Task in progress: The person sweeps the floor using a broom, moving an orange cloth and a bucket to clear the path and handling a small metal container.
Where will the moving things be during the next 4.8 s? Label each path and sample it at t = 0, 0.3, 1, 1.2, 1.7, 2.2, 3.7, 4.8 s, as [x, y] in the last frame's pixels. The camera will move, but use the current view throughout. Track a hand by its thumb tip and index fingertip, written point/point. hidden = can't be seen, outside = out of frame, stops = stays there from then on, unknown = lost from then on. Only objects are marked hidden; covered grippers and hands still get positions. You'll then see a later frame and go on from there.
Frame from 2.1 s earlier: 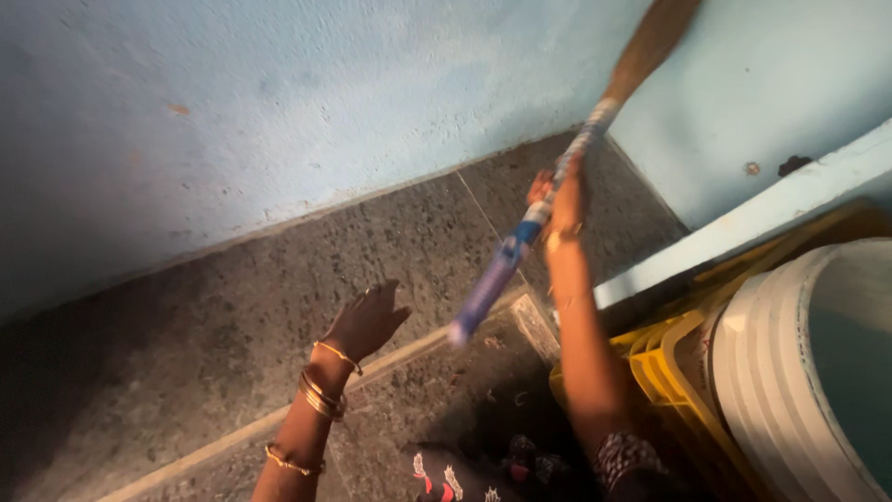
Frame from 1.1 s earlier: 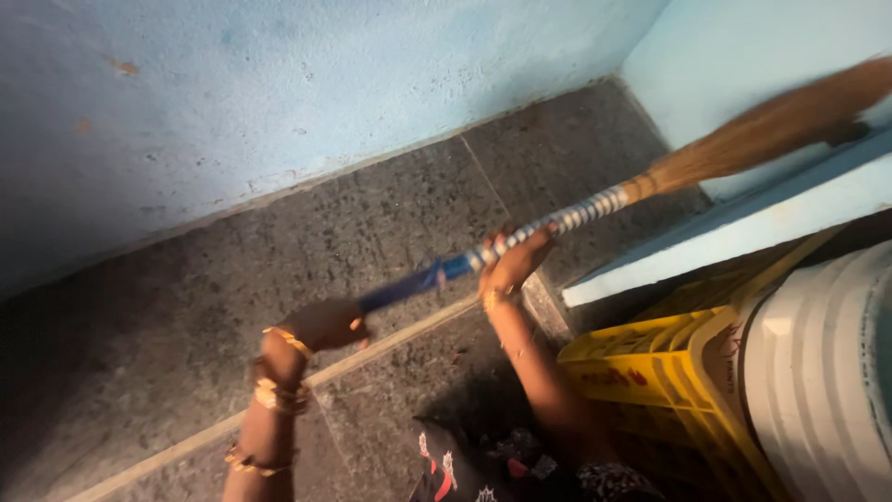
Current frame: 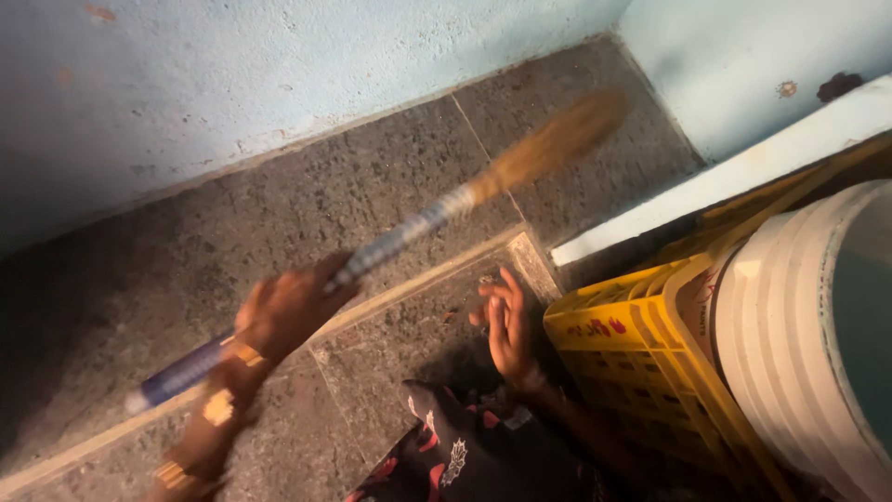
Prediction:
straw broom with blue and white striped handle: [411, 230] [378, 321] [374, 319] [358, 272] [428, 274] [465, 269] [517, 193] [467, 235]
left hand: [358, 288]/[350, 261] [295, 382]/[295, 352] [309, 368]/[305, 335] [302, 334]/[289, 305] [369, 312]/[365, 282] [407, 299]/[408, 275] [356, 277]/[346, 245] [334, 268]/[325, 240]
right hand: [495, 304]/[501, 272] [476, 331]/[476, 302] [450, 340]/[448, 314] [446, 344]/[445, 318] [432, 357]/[429, 333] [427, 365]/[423, 343] [528, 185]/[510, 191] [477, 223]/[463, 234]

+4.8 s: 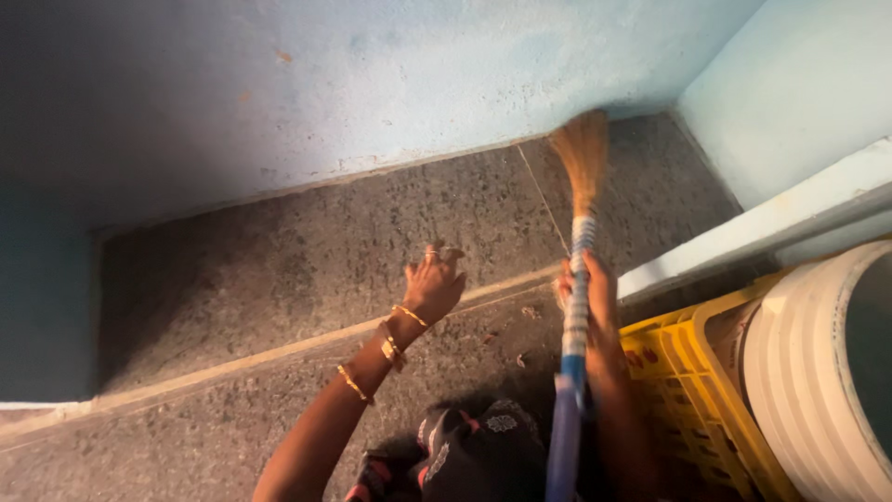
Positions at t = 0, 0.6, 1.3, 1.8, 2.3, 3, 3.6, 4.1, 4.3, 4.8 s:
straw broom with blue and white striped handle: [580, 265] [606, 312] [541, 352] [516, 385] [565, 439] [504, 381] [470, 392] [526, 436] [488, 437] [459, 409]
left hand: [464, 277]/[459, 253] [444, 292]/[441, 268] [412, 319]/[406, 301] [419, 347]/[420, 334] [441, 384]/[447, 378] [423, 390]/[427, 387] [419, 390]/[422, 382] [364, 358]/[342, 327] [340, 381]/[292, 349] [315, 384]/[255, 372]
right hand: [591, 255]/[576, 264] [616, 296]/[593, 310] [545, 357]/[537, 357] [533, 403]/[530, 394] [584, 469]/[577, 456] [514, 404]/[511, 398] [483, 411]/[479, 406] [549, 476]/[547, 452] [533, 493]/[523, 458] [492, 427]/[489, 404]

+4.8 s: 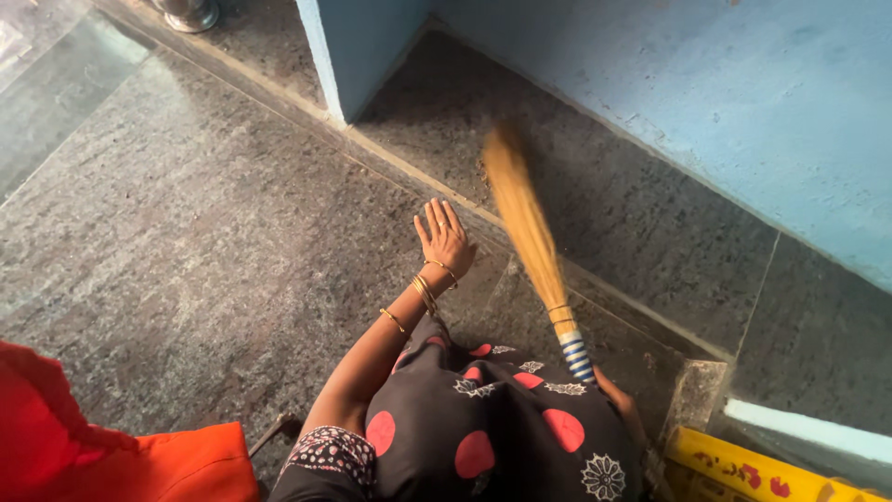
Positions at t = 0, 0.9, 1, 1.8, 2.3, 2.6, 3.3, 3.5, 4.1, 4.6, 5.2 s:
straw broom with blue and white striped handle: [574, 353] [580, 273] [573, 270] [579, 165] [542, 257] outside outside outside outside hidden outside
left hand: [477, 247]/[443, 203] [461, 233]/[422, 198] [458, 231]/[419, 198] [393, 233]/[364, 221] [501, 379]/[480, 372] outside unknown
right hand: [600, 388]/[602, 369] [586, 287]/[581, 290] [584, 289]/[576, 277] [597, 171]/[592, 175] [499, 236]/[505, 257] [531, 479]/[552, 491] unknown

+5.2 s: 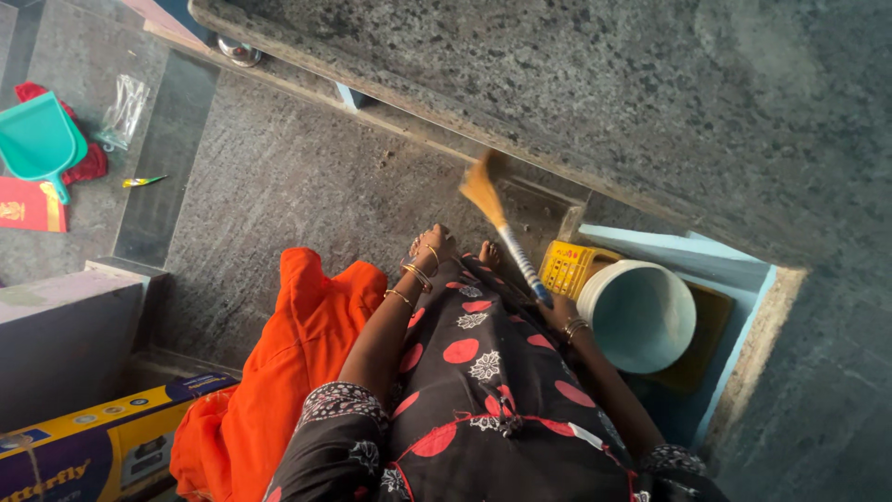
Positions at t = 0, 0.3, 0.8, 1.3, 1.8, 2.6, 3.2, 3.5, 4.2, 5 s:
straw broom with blue and white striped handle: [513, 247] [547, 221] [500, 211] [488, 196] [515, 149] [501, 102] [488, 134] [489, 143] [529, 168] [515, 181]
left hand: [455, 240]/[445, 232] [452, 237]/[444, 230] [446, 233]/[440, 228] [444, 219]/[440, 228] stops
right hand: [533, 297]/[542, 293] [557, 271]/[565, 266] [536, 256]/[541, 246] [517, 228]/[525, 221] [547, 193]/[554, 191] [522, 133]/[529, 136] [558, 156]/[546, 131] [525, 167]/[524, 159] [556, 199]/[562, 200] [548, 216]/[555, 211]

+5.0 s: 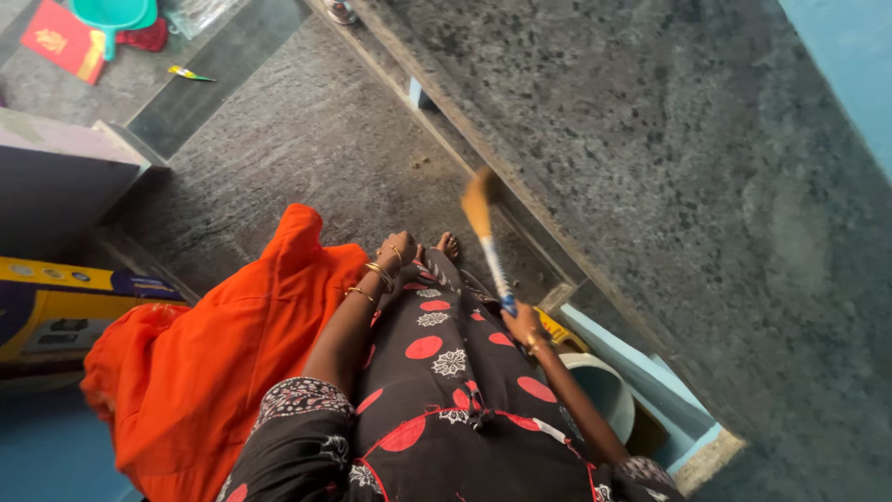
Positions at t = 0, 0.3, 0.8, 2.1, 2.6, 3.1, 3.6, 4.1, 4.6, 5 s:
straw broom with blue and white striped handle: [492, 257] [489, 251] [448, 241] [400, 322] [414, 318] [432, 284] [425, 283] [432, 285] [434, 291] [415, 332]
left hand: [419, 244]/[414, 244] [420, 242]/[415, 244] [431, 243]/[428, 231] [374, 225]/[378, 215] [379, 223]/[385, 210] [385, 206]/[405, 182] [386, 212]/[407, 190] [392, 209]/[409, 191] [394, 215]/[412, 199] [398, 214]/[414, 198]
right hand: [499, 303]/[508, 303] [504, 321]/[513, 310] [450, 313]/[456, 313] [379, 304]/[373, 306] [365, 340]/[363, 340] [397, 295]/[393, 303] [399, 300]/[396, 308] [398, 312]/[405, 315] [403, 318]/[409, 317] [410, 344]/[401, 337]

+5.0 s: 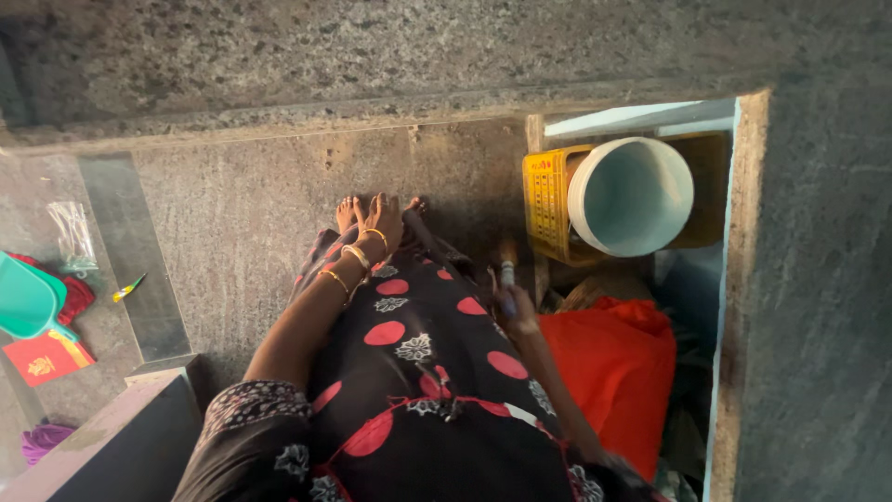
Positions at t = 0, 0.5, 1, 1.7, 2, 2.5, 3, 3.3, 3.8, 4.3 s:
straw broom with blue and white striped handle: [507, 272] [513, 234] [503, 216] [510, 230] [508, 216] [519, 218] [498, 209] [501, 197] [476, 206] [504, 216]
left hand: [399, 219]/[394, 197] [390, 234]/[382, 207] [390, 228]/[386, 211] [409, 215]/[402, 186] [414, 213]/[411, 185] [425, 216]/[440, 181] [426, 213]/[435, 177] [419, 215]/[434, 181] [411, 221]/[423, 191] [405, 221]/[413, 198]
right hand: [513, 283]/[504, 285] [496, 256]/[498, 265] [491, 264]/[502, 261] [495, 261]/[497, 269] [496, 254]/[495, 261] [528, 271]/[527, 281] [507, 257]/[509, 261] [501, 232]/[501, 241] [479, 241]/[489, 251] [521, 273]/[520, 280]

